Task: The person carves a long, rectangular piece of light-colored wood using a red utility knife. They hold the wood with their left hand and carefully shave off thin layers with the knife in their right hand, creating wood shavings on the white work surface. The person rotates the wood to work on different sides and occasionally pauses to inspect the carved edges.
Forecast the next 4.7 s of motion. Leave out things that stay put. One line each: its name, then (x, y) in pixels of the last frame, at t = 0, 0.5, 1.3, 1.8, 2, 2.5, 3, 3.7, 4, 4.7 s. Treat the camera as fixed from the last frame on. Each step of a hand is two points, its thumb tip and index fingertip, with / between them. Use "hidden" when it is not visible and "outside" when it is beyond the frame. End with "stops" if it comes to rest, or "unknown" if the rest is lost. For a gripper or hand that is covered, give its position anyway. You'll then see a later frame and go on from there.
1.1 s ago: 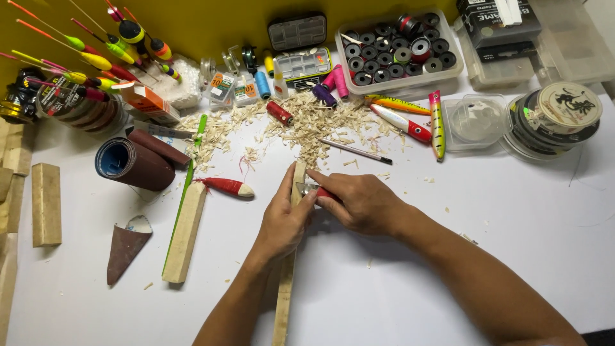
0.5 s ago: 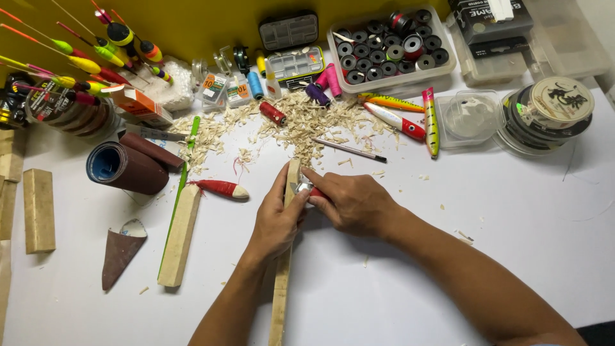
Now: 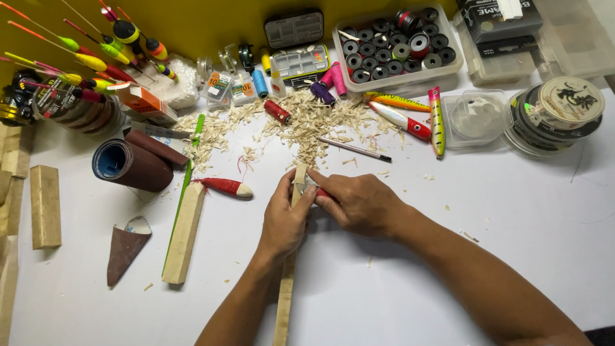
long light-colored wood stick: (290, 256) (291, 255) (291, 255) (289, 256) (289, 255) (289, 255) (290, 256) (277, 256) stops
red utility knife: (323, 193) (323, 190) (324, 191) (320, 192) (320, 190) (318, 191) (322, 181) (331, 174) stops
left hand: (311, 189)/(301, 168) (310, 186)/(301, 166) (311, 186)/(304, 177) (307, 184)/(302, 177) (308, 180)/(304, 174) (306, 178)/(302, 173) (315, 182)/(307, 179) (284, 181)/(274, 173) (290, 181)/(278, 173) (175, 250)/(169, 243)
right hand: (317, 197)/(309, 171) (316, 193)/(312, 166) (317, 193)/(312, 171) (313, 194)/(313, 169) (313, 193)/(314, 169) (311, 192)/(315, 170) (315, 182)/(321, 162) (327, 178)/(332, 159) stops

